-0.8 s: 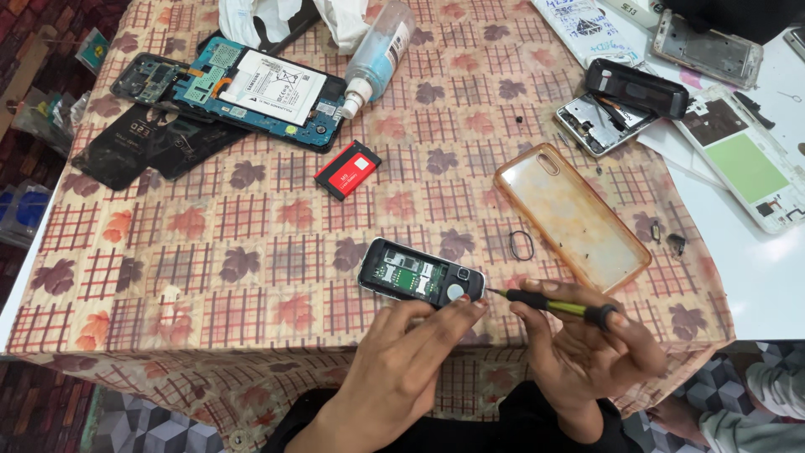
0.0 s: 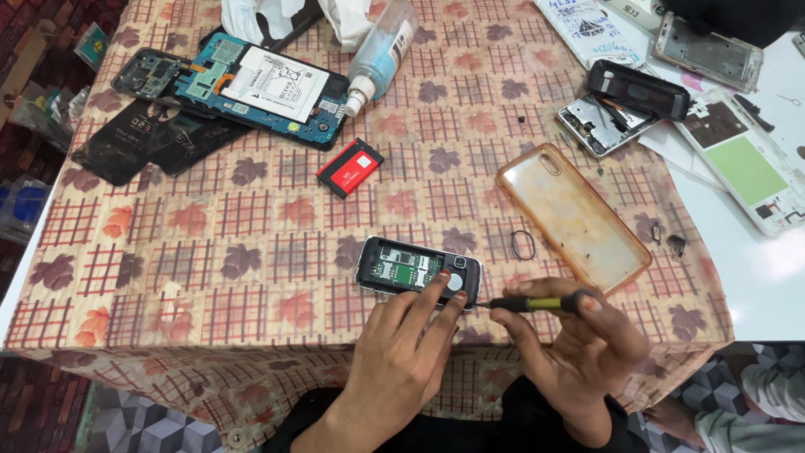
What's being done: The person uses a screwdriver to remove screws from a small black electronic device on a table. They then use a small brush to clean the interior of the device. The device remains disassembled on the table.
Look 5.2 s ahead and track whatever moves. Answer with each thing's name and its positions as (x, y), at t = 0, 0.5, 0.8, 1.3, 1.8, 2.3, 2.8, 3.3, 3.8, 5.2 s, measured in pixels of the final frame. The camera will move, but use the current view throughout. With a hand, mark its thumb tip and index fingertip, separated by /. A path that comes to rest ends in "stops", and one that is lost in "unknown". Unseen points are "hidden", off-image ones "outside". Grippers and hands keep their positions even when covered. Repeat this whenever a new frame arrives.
yellow-green and black screwdriver: (533, 303) (507, 297) (516, 297) (510, 300) (510, 302) (517, 284) (544, 271) (641, 227) (642, 221) (652, 264)
right hand: (502, 317)/(582, 298) (494, 332)/(539, 286) (518, 314)/(549, 290) (511, 334)/(559, 299) (514, 321)/(550, 302) (509, 283)/(555, 257) (536, 284)/(594, 250) (619, 232)/(710, 222) (624, 222)/(713, 211) (628, 258)/(724, 278)

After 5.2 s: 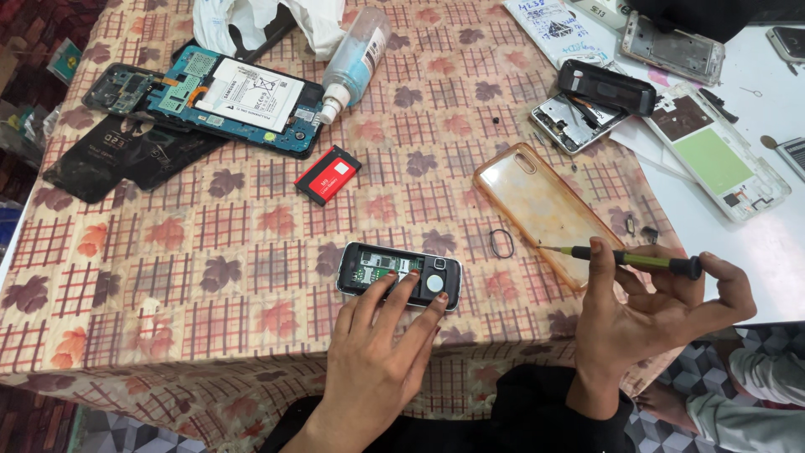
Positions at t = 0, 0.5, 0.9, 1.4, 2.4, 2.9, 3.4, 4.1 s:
yellow-green and black screwdriver: (625, 258) (629, 265) (621, 270) (621, 269) (620, 271) (623, 277) (627, 277) (501, 309)
small black phone with open back: (400, 277) (400, 275) (399, 276) (400, 277) (401, 278) (399, 277) (403, 285) (416, 297)
left hand: (432, 336)/(439, 300) (432, 336)/(439, 300) (432, 336)/(439, 300) (432, 336)/(439, 301) (432, 338)/(439, 301) (430, 338)/(440, 300) (422, 333)/(434, 294) (410, 356)/(437, 328)
right hand: (604, 253)/(691, 269) (608, 261)/(692, 281) (600, 263)/(679, 290) (596, 265)/(677, 289) (600, 264)/(678, 282) (602, 274)/(680, 276) (606, 276)/(687, 274) (456, 336)/(488, 275)

